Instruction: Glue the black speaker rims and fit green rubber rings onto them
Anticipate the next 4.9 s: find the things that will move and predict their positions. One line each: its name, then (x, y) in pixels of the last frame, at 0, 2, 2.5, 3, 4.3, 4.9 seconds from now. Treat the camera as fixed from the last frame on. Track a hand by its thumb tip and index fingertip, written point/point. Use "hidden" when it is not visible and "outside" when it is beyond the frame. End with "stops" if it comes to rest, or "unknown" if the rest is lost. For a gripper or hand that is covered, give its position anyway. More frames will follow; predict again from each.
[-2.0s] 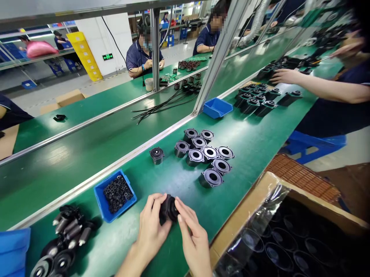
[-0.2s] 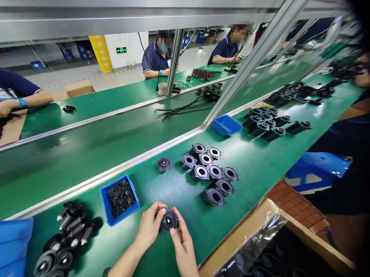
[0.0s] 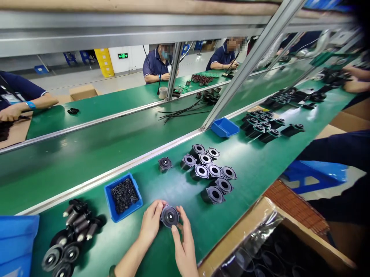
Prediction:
black round housing with rotor: (169, 216) (154, 166) stops
cylindrical rotor with black disc: hidden hidden hidden (90, 226) (189, 230) (233, 231)
small black rubber bushing: hidden hidden hidden hidden (178, 233) (234, 226)
left hand: (163, 201)/(167, 205) (158, 190)/(144, 173) (85, 239)/(85, 235) (83, 239)/(84, 228) (179, 232)/(176, 230) (241, 227)/(240, 225)

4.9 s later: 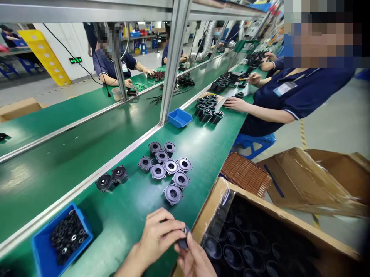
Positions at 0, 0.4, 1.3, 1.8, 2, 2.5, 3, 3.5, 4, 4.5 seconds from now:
black round flanged housing: (173, 195) (173, 195) (147, 225) (123, 244) stops
cylindrical rotor with black disc: (183, 238) (188, 226) (164, 221) (128, 240) (123, 243) (125, 245) (123, 245) (122, 246) (123, 244) (125, 243)
small black rubber bushing: (184, 230) (186, 221) hidden hidden hidden hidden hidden hidden hidden hidden
left hand: (185, 234)/(187, 229) (182, 220)/(188, 217) (136, 233)/(153, 213) (128, 250)/(124, 232) (119, 264)/(118, 235) (115, 245)/(121, 231) (113, 241)/(121, 232) (107, 249)/(120, 229) (121, 265)/(119, 233) (124, 262)/(120, 232)
right hand: (186, 233)/(179, 232) (189, 224)/(180, 228) (166, 223)/(166, 209) (132, 245)/(128, 228) (119, 249)/(123, 228) (128, 237)/(130, 226) (128, 237)/(126, 231) (127, 241)/(126, 231) (129, 251)/(127, 230) unknown

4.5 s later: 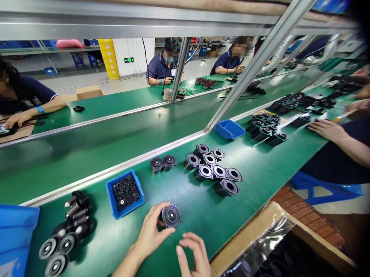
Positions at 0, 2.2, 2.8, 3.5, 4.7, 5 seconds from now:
black round flanged housing: (170, 216) (168, 174) stops
black round flanged housing: (204, 172) (204, 172) (204, 172) (204, 172) (206, 183) (194, 204)
cylindrical rotor with black disc: (171, 215) (168, 172) stops
cylindrical rotor with black disc: hidden (157, 227) (164, 229) (214, 219) (233, 207) (210, 211)
small black rubber bushing: hidden hidden (153, 225) (208, 210) (227, 203) hidden
left hand: (173, 229)/(170, 205) (125, 186)/(128, 188) (155, 223)/(153, 224) (209, 210)/(211, 204) (207, 186)/(205, 173) (188, 206)/(202, 197)

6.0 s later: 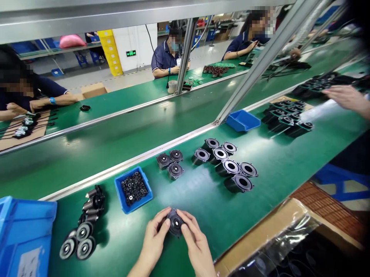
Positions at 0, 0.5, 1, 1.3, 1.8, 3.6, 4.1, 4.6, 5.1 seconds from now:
black round flanged housing: (175, 222) (174, 224) (175, 223) (176, 224) (176, 223) (188, 170) stops
cylindrical rotor with black disc: (176, 222) (175, 224) (176, 223) (177, 223) (178, 223) (189, 168) stops
cylindrical rotor with black disc: hidden hidden hidden hidden hidden hidden (147, 223) (175, 217) (177, 223)
left hand: (168, 221)/(171, 211) (173, 216)/(173, 211) (173, 228)/(171, 209) (179, 237)/(173, 209) (181, 236)/(174, 210) unknown
right hand: (181, 224)/(176, 213) (184, 220)/(177, 213) (185, 223)/(179, 213) (186, 223)/(177, 212) (174, 240)/(187, 218) unknown

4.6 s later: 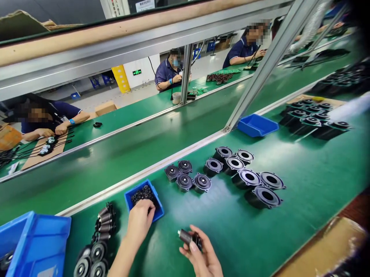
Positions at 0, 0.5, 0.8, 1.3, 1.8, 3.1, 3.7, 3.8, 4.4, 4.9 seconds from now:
black round flanged housing: (213, 166) (213, 166) (213, 166) (213, 166) (230, 213) (182, 263) (181, 255) (182, 258) (182, 256) (180, 259)
cylindrical rotor with black disc: (190, 239) (192, 247) (215, 245) (286, 231) (309, 236) (192, 268) (180, 257) (180, 256) (180, 254) (179, 262)
small black rubber bushing: hidden (174, 237) (193, 240) (265, 230) (275, 236) hidden hidden hidden hidden hidden
left hand: (152, 209)/(156, 211) (177, 239)/(174, 234) (197, 241)/(196, 239) (244, 196)/(246, 176) (225, 219)/(251, 190) outside/(185, 246) (175, 249)/(179, 237) (177, 249)/(181, 240) (174, 252)/(176, 236) (180, 267)/(173, 234)
right hand: (192, 241)/(190, 228) (197, 254)/(192, 231) (218, 250)/(207, 226) (293, 235)/(254, 217) (308, 243)/(278, 220) (196, 269)/(190, 245) (192, 261)/(184, 240) (197, 255)/(190, 235) (192, 253)/(183, 239) (192, 256)/(182, 242)

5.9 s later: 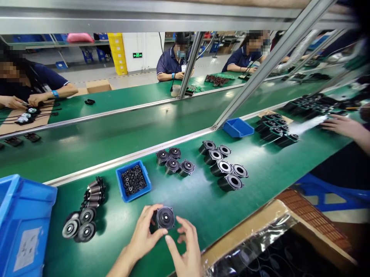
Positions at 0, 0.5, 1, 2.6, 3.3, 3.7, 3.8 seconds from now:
black round flanged housing: (165, 218) (166, 214) (168, 216) (177, 180) stops
cylindrical rotor with black disc: (166, 217) (167, 214) (169, 215) (178, 179) stops
cylindrical rotor with black disc: hidden hidden hidden hidden (106, 202) (117, 228) (126, 232)
left hand: (167, 229)/(163, 207) (161, 226)/(163, 203) (156, 229)/(156, 209) (94, 221)/(89, 202) (91, 222)/(101, 201) (101, 220)/(113, 205) (106, 217)/(114, 203)
right hand: (172, 237)/(176, 224) (165, 225)/(169, 208) (167, 225)/(158, 218) (122, 210)/(116, 203) (109, 209)/(113, 192) (120, 230)/(123, 208) (128, 230)/(130, 213)

